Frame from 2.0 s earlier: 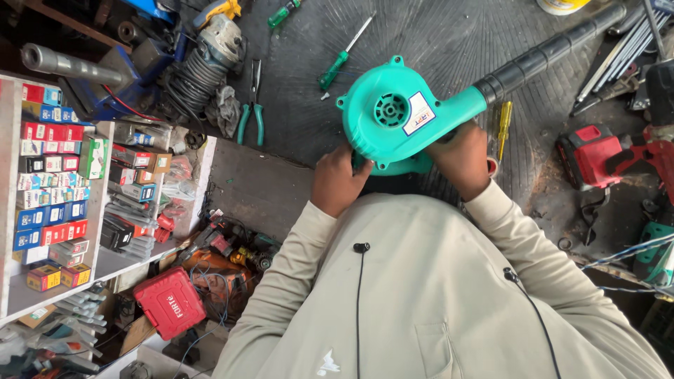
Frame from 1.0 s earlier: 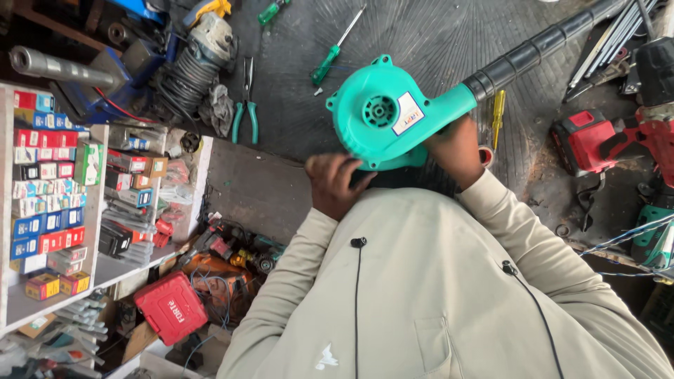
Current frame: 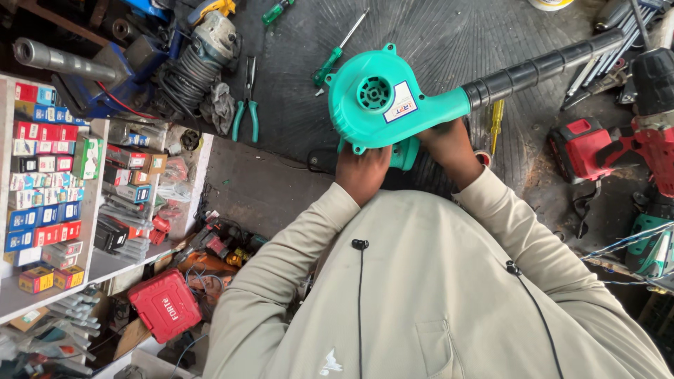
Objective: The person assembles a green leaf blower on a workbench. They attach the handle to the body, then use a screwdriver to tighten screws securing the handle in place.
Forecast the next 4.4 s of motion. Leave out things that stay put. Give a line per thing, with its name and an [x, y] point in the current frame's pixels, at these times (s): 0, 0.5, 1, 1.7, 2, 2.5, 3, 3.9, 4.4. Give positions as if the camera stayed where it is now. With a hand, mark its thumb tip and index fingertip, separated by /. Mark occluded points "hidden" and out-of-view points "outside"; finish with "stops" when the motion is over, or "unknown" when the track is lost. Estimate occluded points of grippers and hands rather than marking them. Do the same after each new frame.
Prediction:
green leaf blower with black nozzle: [390, 102] [375, 96] [374, 103] [365, 110] [379, 125] [379, 135] [390, 141] [501, 144] [415, 130]
left hand: [380, 150]/[387, 129] [368, 149]/[383, 128] [371, 146]/[386, 127] [356, 143]/[351, 125] [375, 166]/[387, 160] [346, 164]/[353, 146] [348, 171]/[355, 154] [310, 155]/[312, 144] [321, 162]/[324, 151]
right hand: [407, 119]/[410, 108] [404, 127]/[399, 119] [406, 132]/[406, 112] [384, 161]/[418, 99] [402, 153]/[418, 106] [400, 171]/[417, 143] [360, 200]/[373, 161] [473, 175]/[488, 172] [391, 180]/[402, 167]

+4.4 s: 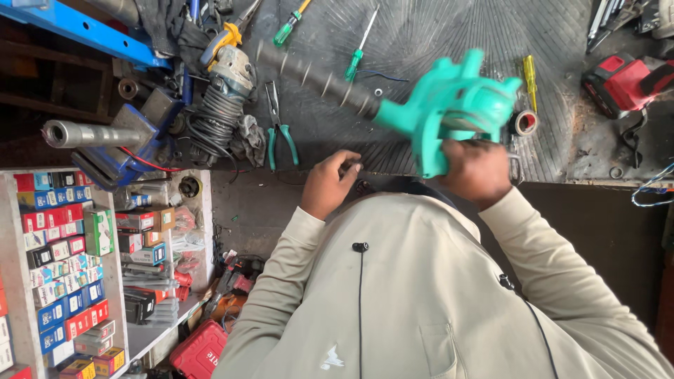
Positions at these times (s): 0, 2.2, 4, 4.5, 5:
green leaf blower with black nozzle: [448, 111] [432, 84] [434, 73] [458, 73] [436, 69]
left hand: [359, 167]/[358, 156] [465, 9]/[460, 0] [436, 61]/[441, 52] unknown
right hand: [435, 165]/[445, 149] [431, 124]/[424, 108] [424, 115]/[426, 109] [426, 122]/[434, 124] [432, 112]/[430, 107]

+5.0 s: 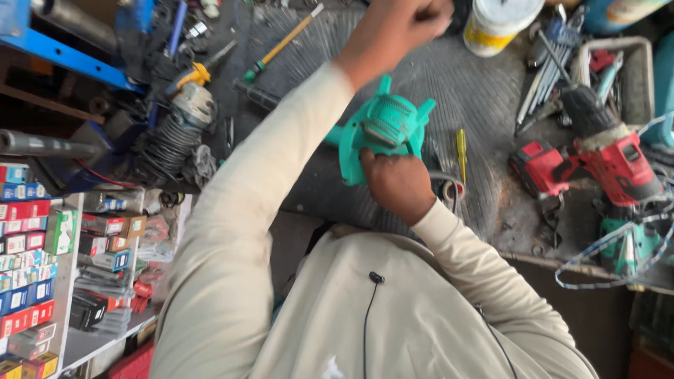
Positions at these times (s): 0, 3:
left hand: [426, 41]/[424, 33] [488, 32]/[483, 24]
right hand: [375, 167]/[374, 162] [363, 178]/[361, 149]

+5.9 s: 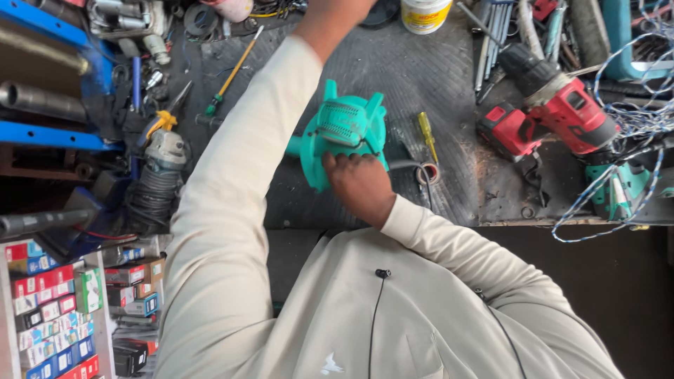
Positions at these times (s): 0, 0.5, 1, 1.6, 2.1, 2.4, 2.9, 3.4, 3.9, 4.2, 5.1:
green-handled screwdriver with steel shaft: [286, 97] [286, 97] [286, 97] [286, 97] [286, 97] [286, 97] [286, 97] [262, 98] [275, 138] [285, 134] [290, 121]
right hand: [338, 173]/[333, 160] [340, 222]/[326, 207] [377, 197]/[370, 178] [387, 199]/[377, 175] [401, 193]/[387, 179] [383, 200]/[379, 185] [341, 178]/[341, 156] [348, 178]/[351, 169] stops

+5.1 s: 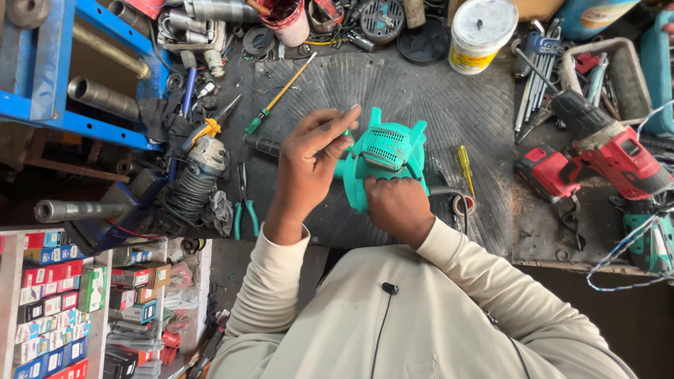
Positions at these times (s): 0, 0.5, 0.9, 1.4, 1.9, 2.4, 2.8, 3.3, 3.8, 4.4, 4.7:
green-handled screwdriver with steel shaft: [347, 139] [350, 139] [335, 134] [329, 131] [344, 141] [340, 140] [345, 136] [334, 135] [342, 141] stops
left hand: [353, 137]/[357, 113] [353, 140]/[358, 117] [344, 131]/[327, 95] [336, 126]/[306, 89] [343, 132]/[348, 107] [329, 125]/[338, 105] [348, 136]/[359, 117] [347, 128]/[336, 106] [344, 125]/[345, 101] [338, 126]/[337, 106] [334, 133]/[348, 116]

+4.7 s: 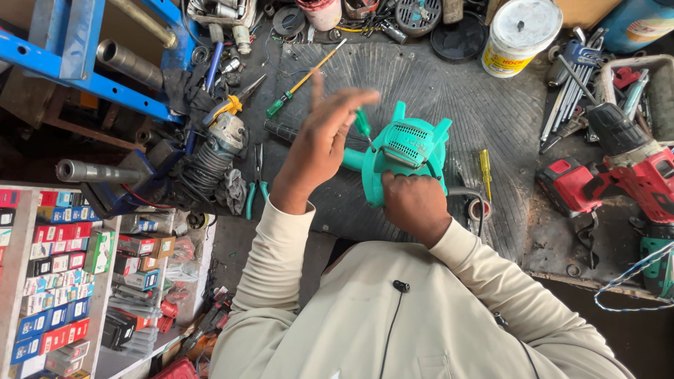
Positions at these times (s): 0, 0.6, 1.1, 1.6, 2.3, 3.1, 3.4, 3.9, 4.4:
green-handled screwdriver with steel shaft: [364, 127] [359, 131] [361, 138] [362, 133] [357, 136] [362, 136] [362, 143] stops
left hand: [359, 123]/[375, 107] [358, 112]/[353, 84] [353, 121]/[363, 107] [353, 127]/[366, 112] [352, 122]/[361, 128] [363, 108]/[373, 121] [344, 119]/[356, 124] [352, 113]/[362, 118] [366, 115]/[370, 127]
right hand: [390, 195]/[396, 190] [391, 195]/[396, 189] [391, 196]/[395, 190] [391, 191]/[394, 190] [390, 194]/[395, 189] [390, 193]/[392, 189] [389, 194]/[394, 187] [390, 192]/[394, 187] [386, 194]/[367, 154]

